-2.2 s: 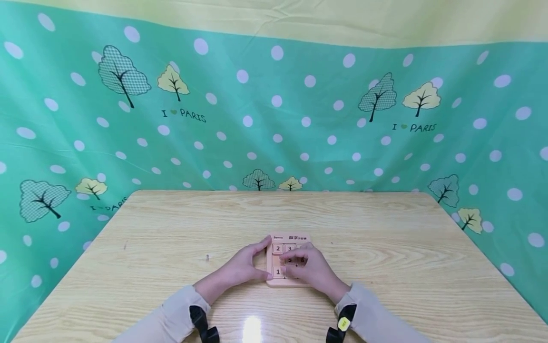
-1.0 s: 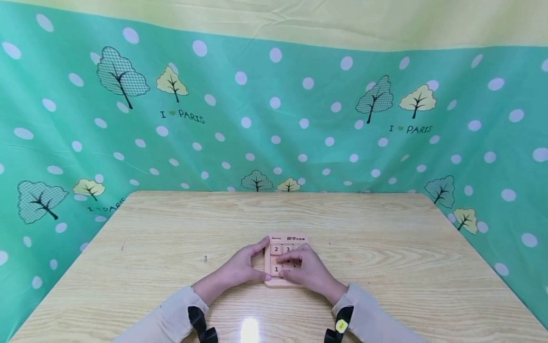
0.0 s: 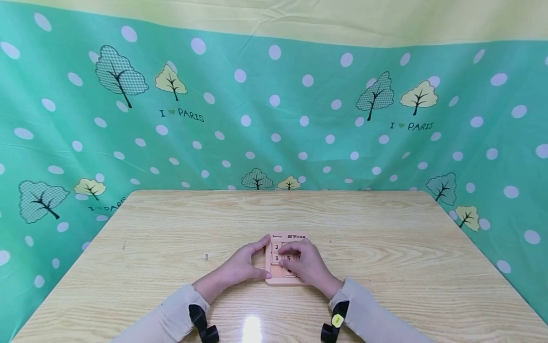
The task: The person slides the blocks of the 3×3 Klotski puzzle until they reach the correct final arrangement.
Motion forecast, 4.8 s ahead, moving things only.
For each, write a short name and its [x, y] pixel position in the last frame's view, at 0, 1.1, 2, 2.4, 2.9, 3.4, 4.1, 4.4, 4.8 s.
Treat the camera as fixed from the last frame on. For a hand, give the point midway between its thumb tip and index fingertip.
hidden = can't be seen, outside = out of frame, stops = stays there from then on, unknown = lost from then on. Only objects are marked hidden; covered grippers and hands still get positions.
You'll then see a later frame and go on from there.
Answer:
wooden tile numbered 4: [289, 271] [289, 271] [289, 270] [287, 270] [281, 270] stops
right hand: [276, 260] [290, 269] [293, 273] [291, 274] [284, 273] [280, 273] [289, 271] [300, 272] [305, 273]

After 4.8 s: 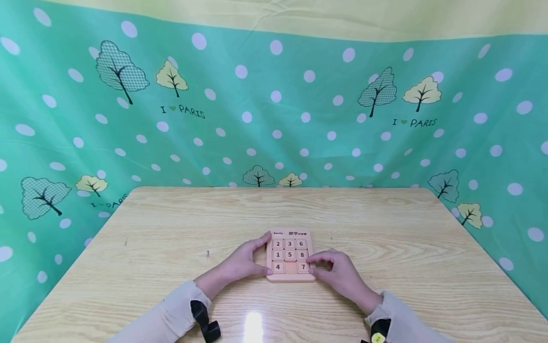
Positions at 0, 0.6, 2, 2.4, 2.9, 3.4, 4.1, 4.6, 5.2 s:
wooden tile numbered 7: [303, 267] [300, 267] [290, 267] stops
wooden tile numbered 8: [302, 254] [302, 254] [301, 254] [301, 255] [302, 255] [302, 255] [301, 257] [303, 265] [303, 267]
right hand: [306, 270] [302, 270] [300, 260] [302, 258] [302, 259] [303, 259] [303, 259] [303, 264] [303, 258]

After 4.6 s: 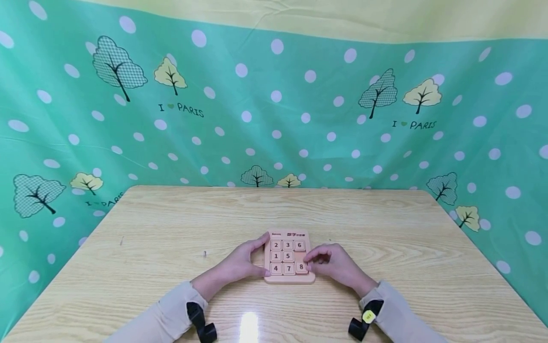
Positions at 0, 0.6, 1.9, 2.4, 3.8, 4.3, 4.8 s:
wooden tile numbered 6: [299, 245] [299, 245] [300, 250] [301, 256] hidden hidden hidden
right hand: [302, 266] [302, 260] [300, 251] [300, 257] [281, 244] stops

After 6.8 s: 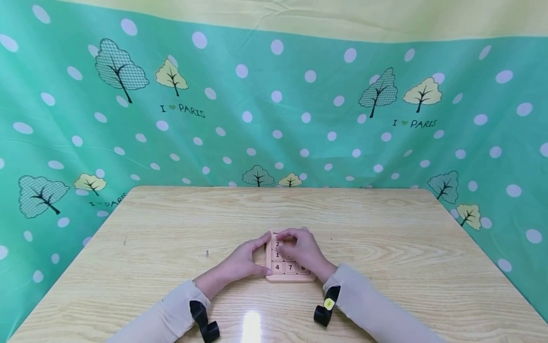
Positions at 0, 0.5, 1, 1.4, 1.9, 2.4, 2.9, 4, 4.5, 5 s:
wooden tile numbered 1: [277, 255] [277, 255] [277, 255] [277, 255] [277, 255] [277, 255] [278, 255] [277, 245] stops
wooden tile numbered 2: [277, 244] [278, 244] [278, 244] [283, 245] [288, 244] [290, 245] hidden [289, 244] stops
right hand: [273, 245] [269, 245] [270, 245] [275, 245] [280, 246] [278, 247] [276, 256] [275, 247] [276, 246] [279, 258]

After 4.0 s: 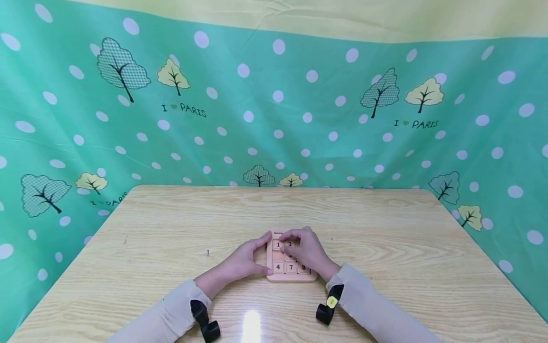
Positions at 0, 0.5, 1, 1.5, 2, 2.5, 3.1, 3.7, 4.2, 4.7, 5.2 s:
wooden tile numbered 4: [278, 267] [278, 267] [278, 267] [279, 267] [278, 267] [278, 258] stops
wooden tile numbered 7: [291, 267] [291, 267] [291, 267] [291, 267] [291, 267] [291, 267] [291, 267] [291, 267] [291, 267] [287, 268] [279, 267]
right hand: [276, 247] [277, 246] [280, 258] [279, 268] [279, 269] [278, 261] [278, 257] [288, 267] [293, 271] [289, 270] [281, 270]

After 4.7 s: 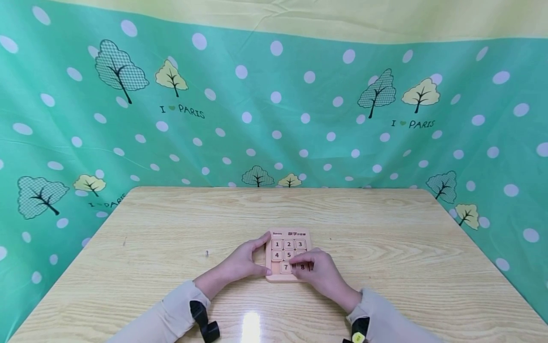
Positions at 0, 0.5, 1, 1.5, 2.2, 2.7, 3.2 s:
right hand: [288, 270] [280, 270] [281, 269] [302, 269] [303, 271] [294, 271] unknown

